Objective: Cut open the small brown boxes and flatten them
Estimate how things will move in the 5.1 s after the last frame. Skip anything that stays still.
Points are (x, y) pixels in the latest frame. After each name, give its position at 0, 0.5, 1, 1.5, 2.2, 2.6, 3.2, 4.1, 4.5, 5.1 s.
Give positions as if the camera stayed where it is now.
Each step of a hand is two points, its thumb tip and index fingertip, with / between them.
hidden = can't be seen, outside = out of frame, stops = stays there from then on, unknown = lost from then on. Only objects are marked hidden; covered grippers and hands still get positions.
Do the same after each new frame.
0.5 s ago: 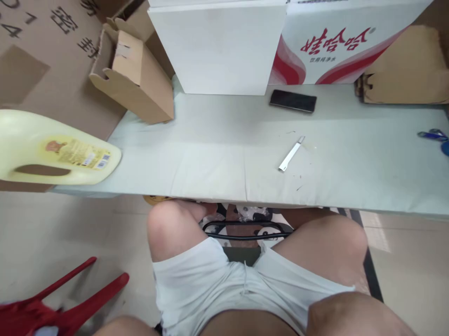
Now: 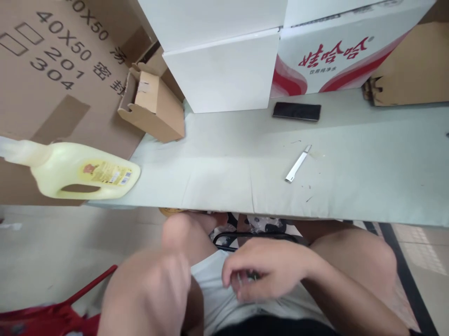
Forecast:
small brown box with torn flap: (154, 107) (154, 107) (164, 108) (199, 104) (263, 140) (259, 137) (267, 157) (264, 166) (261, 157) (258, 152)
right hand: (238, 305)/(231, 294) (242, 218)/(240, 221) (238, 223)/(235, 225) (279, 206)/(278, 216) (307, 141)/(317, 122) (300, 159)/(313, 134) (322, 162)/(330, 133) (314, 165)/(309, 143) (318, 166)/(313, 145) (304, 173)/(287, 154)

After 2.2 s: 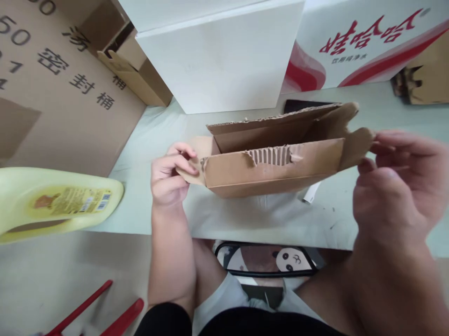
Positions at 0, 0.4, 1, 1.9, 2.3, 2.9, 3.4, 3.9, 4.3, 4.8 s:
small brown box with torn flap: (277, 154) (276, 154) (296, 191) (289, 201) (283, 186) (277, 178) (262, 163) (261, 171) (267, 167) (266, 165)
left hand: (191, 173)/(186, 176) (203, 174)/(210, 165) (214, 236)/(223, 256) (229, 230)/(247, 190) (223, 198)/(238, 195) (247, 253)/(254, 174) (235, 190)/(226, 155) (232, 188)/(215, 141) (233, 179)/(235, 179) (249, 199)/(248, 157)
right hand: (359, 170)/(381, 143) (339, 188)/(371, 160) (399, 214)/(417, 168) (374, 209)/(370, 179) (374, 206)/(369, 177) (354, 217)/(320, 181) (302, 180)/(323, 135) (293, 174)/(309, 132) (300, 160)/(297, 158) (303, 158)/(294, 156)

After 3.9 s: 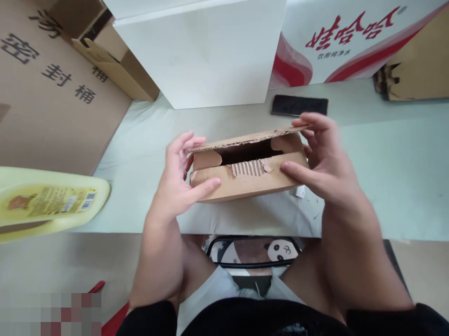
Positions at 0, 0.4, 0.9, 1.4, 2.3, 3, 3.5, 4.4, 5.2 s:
small brown box with torn flap: (249, 166) (257, 162) (257, 160) (219, 129) (249, 147) (249, 147) (250, 147) (261, 149) (257, 152)
silver utility knife: (301, 191) (301, 191) (301, 191) (301, 191) (301, 191) (301, 191) (294, 165) hidden (311, 183)
left hand: (220, 184)/(201, 136) (221, 174)/(223, 174) (238, 194)/(237, 152) (173, 153)/(186, 139) (236, 182)/(235, 147) (252, 196)/(263, 168) (251, 194)/(263, 166) (274, 210)/(289, 178) (268, 212)/(274, 172)
right hand: (279, 169)/(293, 127) (286, 155)/(283, 153) (287, 153)/(280, 151) (290, 142)/(275, 138) (270, 163)/(266, 146) (296, 158)/(299, 157) (290, 174)/(282, 164) (300, 161)/(296, 141) (282, 171)/(278, 167)

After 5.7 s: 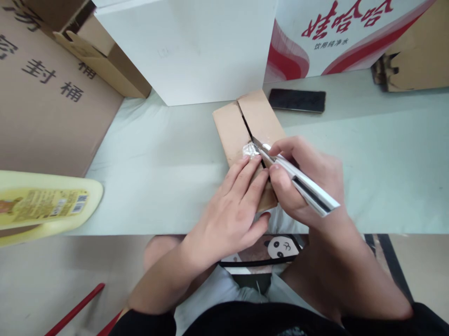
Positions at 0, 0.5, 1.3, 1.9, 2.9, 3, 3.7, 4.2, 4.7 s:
silver utility knife: (296, 177) (293, 177) (296, 179) (303, 181) (301, 182) (302, 181) (304, 185) (309, 190) (352, 138)
left hand: (264, 211)/(270, 169) (263, 211)/(273, 168) (263, 211)/(272, 169) (263, 210)/(273, 174) (263, 210)/(272, 174) (263, 210)/(271, 174) (264, 210)/(272, 174) (263, 210)/(274, 173) (253, 205)/(265, 172)
right hand: (273, 166)/(268, 161) (272, 169)/(267, 160) (273, 171)/(269, 164) (279, 171)/(278, 171) (274, 170)/(274, 169) (275, 171)/(274, 169) (278, 172)/(276, 173) (278, 174)/(279, 177) (269, 167)/(269, 155)

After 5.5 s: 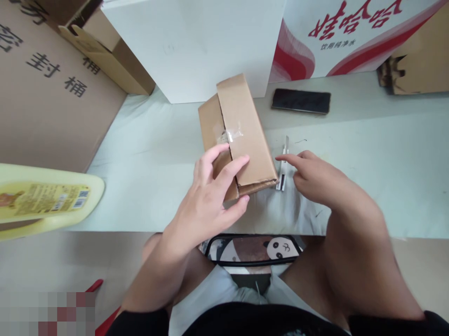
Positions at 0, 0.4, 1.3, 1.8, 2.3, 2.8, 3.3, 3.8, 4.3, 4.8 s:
small brown box with torn flap: (236, 138) (238, 139) (244, 136) (244, 137) (245, 137) (245, 139) (245, 139) (244, 140) (246, 138) (244, 145)
left hand: (239, 193)/(248, 160) (247, 192)/(249, 161) (265, 196)/(241, 137) (267, 202)/(241, 135) (268, 204)/(247, 135) (270, 207)/(250, 139) (265, 202)/(252, 143) unknown
right hand: (297, 173)/(276, 158) (284, 173)/(267, 147) (251, 192)/(251, 143) (252, 192)/(253, 144) (252, 192)/(254, 145) (253, 192)/(254, 146) (255, 193)/(255, 148) (258, 194)/(254, 151) (263, 186)/(260, 136) (268, 182)/(276, 134)

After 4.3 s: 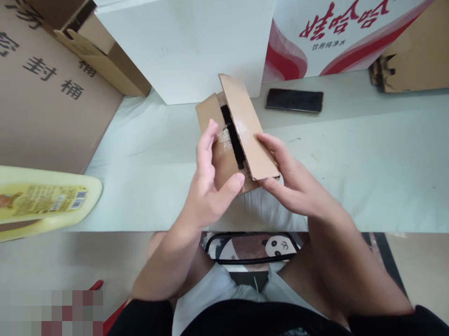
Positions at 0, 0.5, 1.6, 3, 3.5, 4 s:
small brown box with torn flap: (236, 137) (234, 145) (228, 147) (227, 123) (221, 135) (225, 136)
left hand: (245, 180)/(219, 124) (236, 179)/(217, 133) (219, 187)/(197, 134) (186, 168)/(184, 155) (188, 153)/(188, 149) unknown
right hand: (253, 183)/(251, 135) (258, 180)/(266, 133) (254, 182)/(262, 137) unknown

